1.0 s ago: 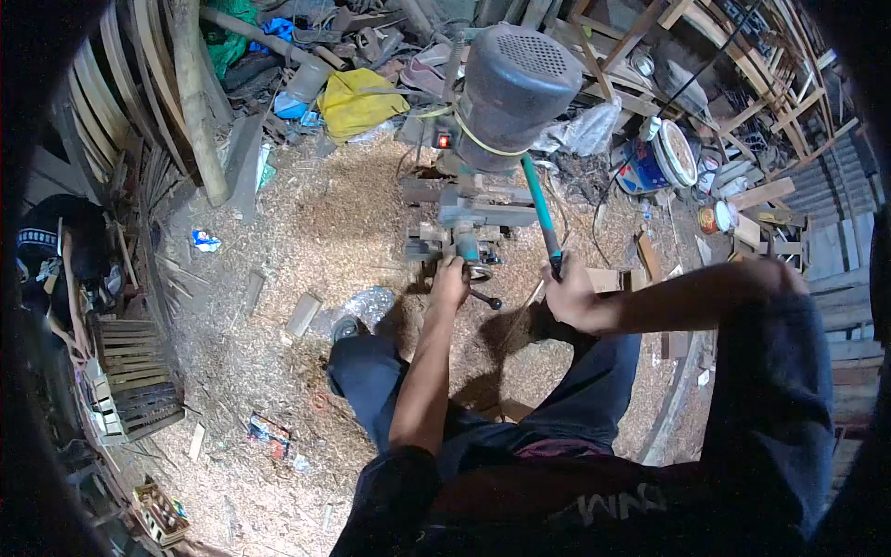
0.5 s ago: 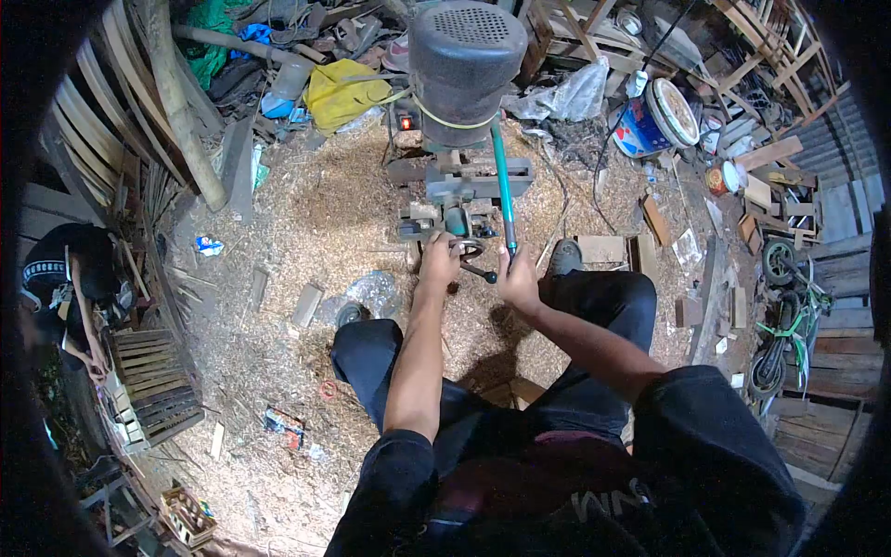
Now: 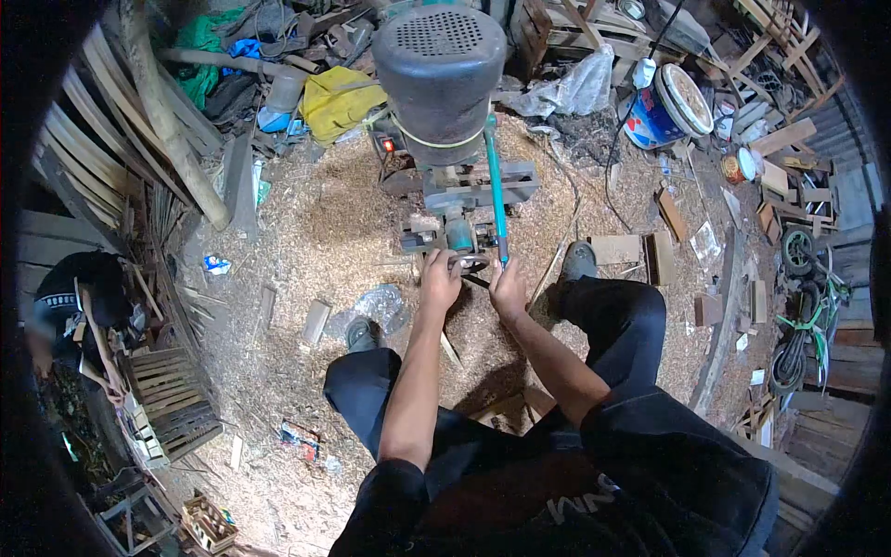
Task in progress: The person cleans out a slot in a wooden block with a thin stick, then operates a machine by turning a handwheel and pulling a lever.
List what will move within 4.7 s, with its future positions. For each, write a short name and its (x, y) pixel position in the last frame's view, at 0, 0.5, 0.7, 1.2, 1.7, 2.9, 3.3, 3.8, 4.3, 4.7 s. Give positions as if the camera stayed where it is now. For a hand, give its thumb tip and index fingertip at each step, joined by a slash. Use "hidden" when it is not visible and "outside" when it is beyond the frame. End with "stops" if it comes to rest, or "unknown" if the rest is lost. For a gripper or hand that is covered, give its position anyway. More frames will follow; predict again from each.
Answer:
teal machine lever with black grip: (497, 195) (493, 189) (502, 189) (514, 38) (500, 26) (503, 5) outside (514, 0) (525, 17) (531, 62)
grey machine motor head: (439, 77) (432, 71) (434, 68) (432, 36) (429, 34) (442, 30) (444, 28) (441, 28) (439, 38) (432, 40)
metal crank handle with black ball knob: (476, 280) (476, 280) (476, 280) (484, 299) (474, 288) (486, 288) stops
left hand: (460, 263)/(453, 255) (459, 263)/(453, 254) (460, 272)/(451, 254) (465, 295)/(447, 264) (459, 288)/(437, 258) (470, 35)/outside (469, 30)/outside (472, 31)/outside (474, 81)/outside (490, 99)/(437, 12)
right hand: (496, 263)/(507, 261) (496, 263)/(505, 257) (516, 272)/(522, 261) (627, 66)/(589, 55) (486, 288)/(496, 286) outside outside outside outside outside/(581, 3)

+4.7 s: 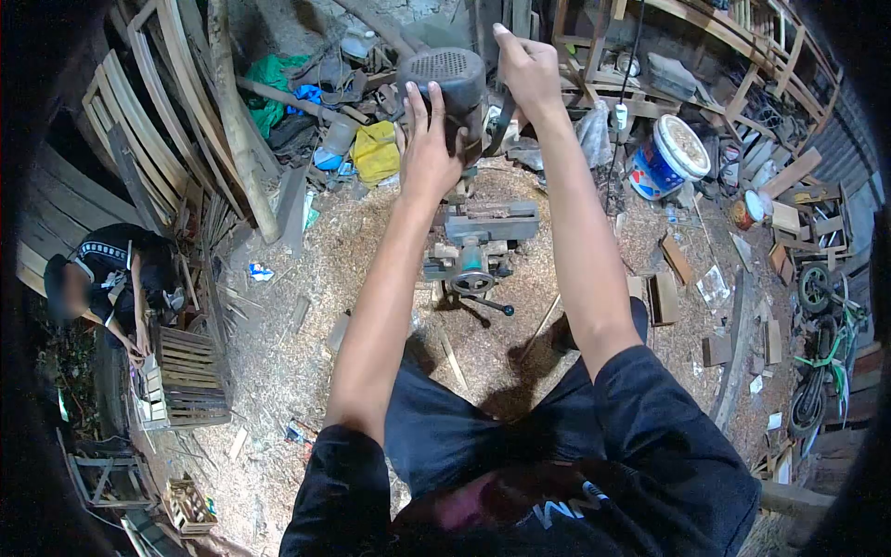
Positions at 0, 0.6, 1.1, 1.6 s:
teal machine lever with black grip: (505, 111) (504, 150) (505, 153) (517, 174)
grey machine motor head: (445, 100) (447, 101) (450, 112) (464, 112)
left hand: (463, 130)/(430, 82) (477, 137)/(429, 87) (468, 230)/(453, 199) (469, 278)/(465, 270)
right hand: (498, 29)/(501, 67) (540, 133)/(528, 177) (489, 152)/(501, 165) (506, 196)/(519, 201)

